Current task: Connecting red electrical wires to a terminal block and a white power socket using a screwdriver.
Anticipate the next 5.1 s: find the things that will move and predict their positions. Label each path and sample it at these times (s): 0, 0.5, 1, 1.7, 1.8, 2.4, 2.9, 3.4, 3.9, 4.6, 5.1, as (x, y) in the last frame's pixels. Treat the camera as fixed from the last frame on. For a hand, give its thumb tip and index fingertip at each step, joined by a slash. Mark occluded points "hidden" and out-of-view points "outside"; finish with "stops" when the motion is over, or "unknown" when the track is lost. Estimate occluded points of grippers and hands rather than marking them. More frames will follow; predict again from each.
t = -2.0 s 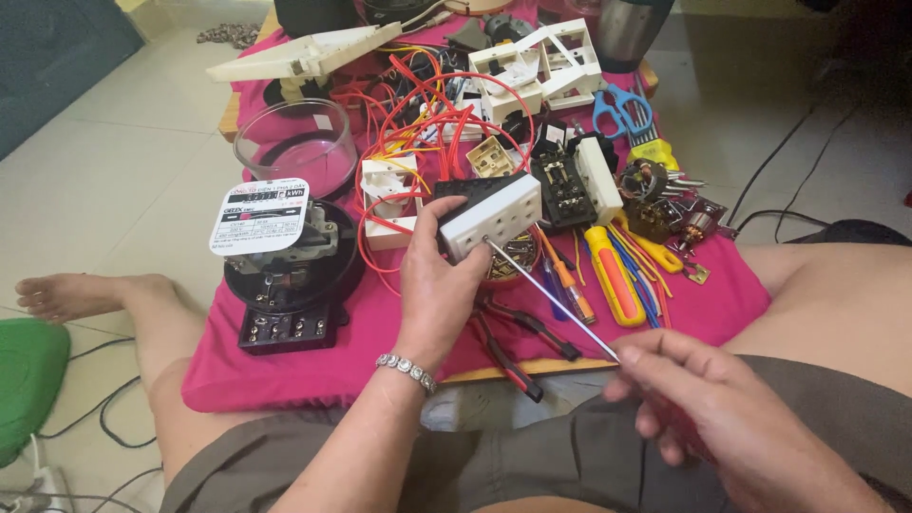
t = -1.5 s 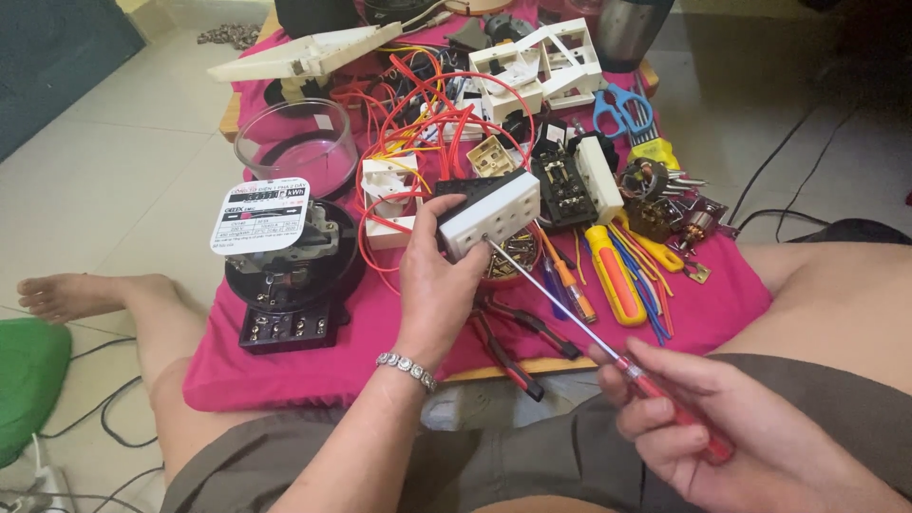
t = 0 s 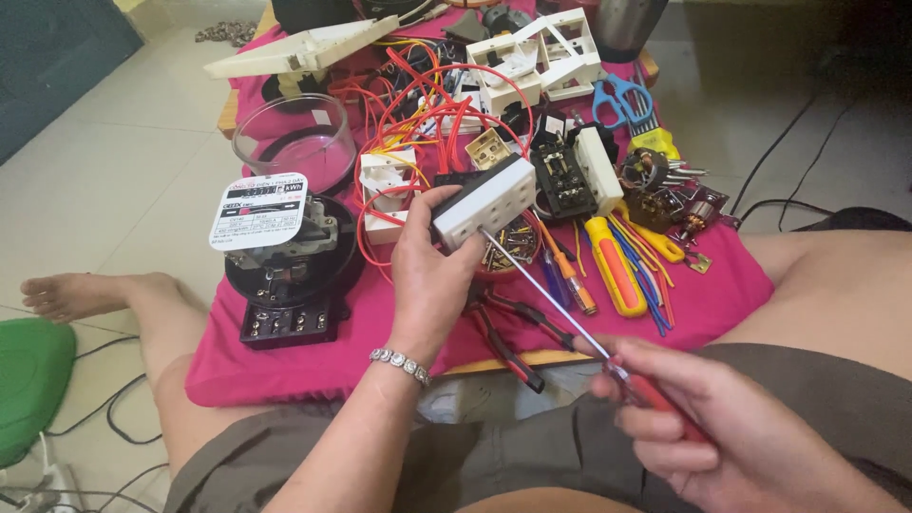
right hand: (629, 350)/(606, 395) (627, 354)/(604, 356) (622, 351)/(593, 343) (638, 346)/(592, 351) (629, 340)/(608, 373) (643, 337)/(610, 364) (624, 355)/(597, 340) (615, 372)/(604, 347) (632, 345)/(594, 372) (614, 366)/(579, 335) (606, 363)/(586, 336)

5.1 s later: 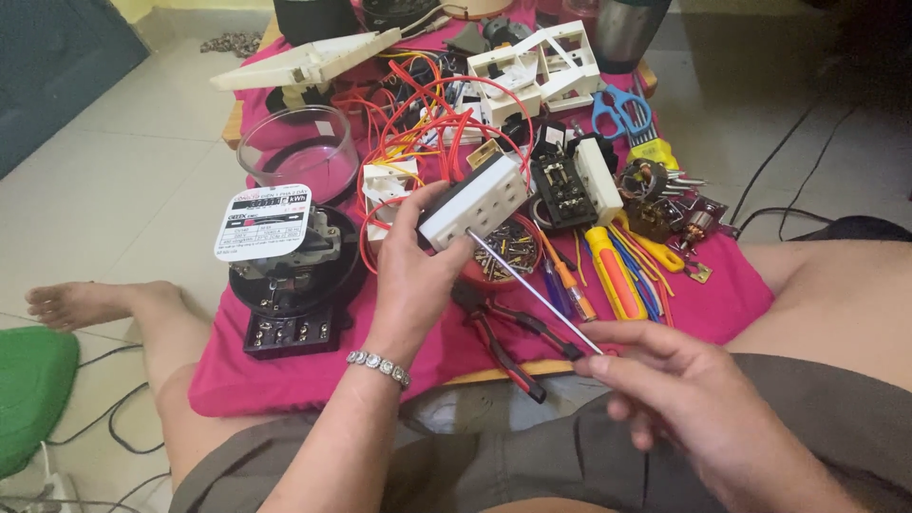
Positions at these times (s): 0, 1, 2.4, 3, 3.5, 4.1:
right hand: (603, 363)/(584, 337) (612, 362)/(592, 331) (603, 355)/(579, 324) (595, 359)/(559, 324) (611, 344)/(571, 336) (590, 333)/(564, 342)

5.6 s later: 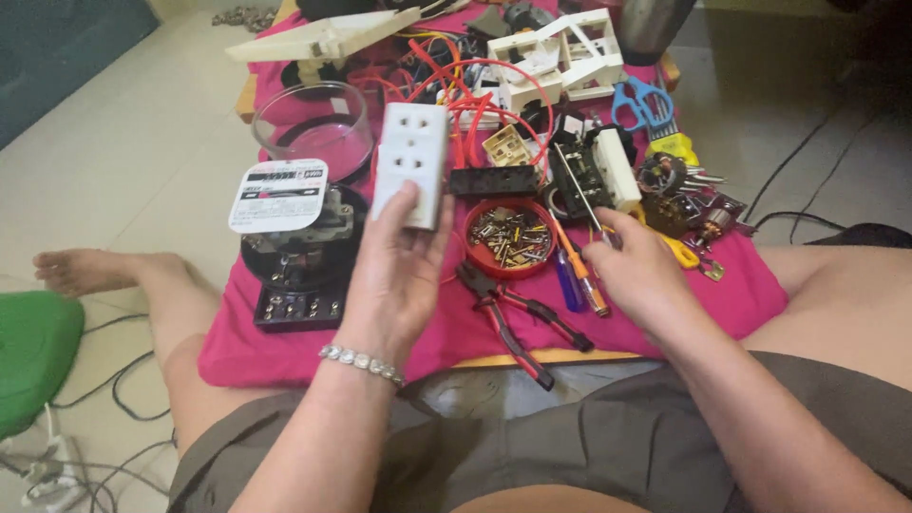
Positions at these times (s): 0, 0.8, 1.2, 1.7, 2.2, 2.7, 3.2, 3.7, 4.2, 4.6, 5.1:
white power socket with black base: (410, 164) (504, 255) (525, 253) (538, 266) (512, 260) hidden hidden hidden (503, 252) stops
red-handled long screwdriver: (598, 225) (574, 207) (560, 197) (560, 197) hidden hidden hidden hidden hidden hidden hidden
red electrical wire: (467, 114) (467, 114) (441, 138) (428, 140) (384, 149) (446, 204) (462, 234) (461, 235) (453, 227) (436, 212) (456, 203)
black terminal block: (493, 181) (493, 181) (493, 181) (493, 181) (499, 187) (484, 191) (504, 183) (513, 185) (507, 200) (502, 212) (516, 198)
small beige socket part: (506, 147) (506, 147) (506, 147) (506, 147) (506, 147) (506, 147) (506, 147) (494, 150) (485, 163) (479, 171) (484, 174)
left hand: (408, 186)/(396, 186) (483, 246)/(474, 240) (428, 227)/(402, 191) (390, 157)/(393, 158) (313, 117)/(318, 96) (513, 286)/(499, 312) (424, 198)/(447, 240) (428, 172)/(430, 150) (435, 191)/(442, 161) (373, 192)/(382, 169) (410, 192)/(419, 172)
right hand: (585, 257)/(591, 219) (564, 190)/(517, 213) (544, 214)/(543, 215) (535, 233)/(542, 215) (551, 231)/(560, 219) (525, 152)/(491, 192) (464, 237)/(459, 217) (471, 235)/(463, 225) (463, 189)/(460, 180) (565, 124)/(563, 128) (590, 90)/(573, 106)

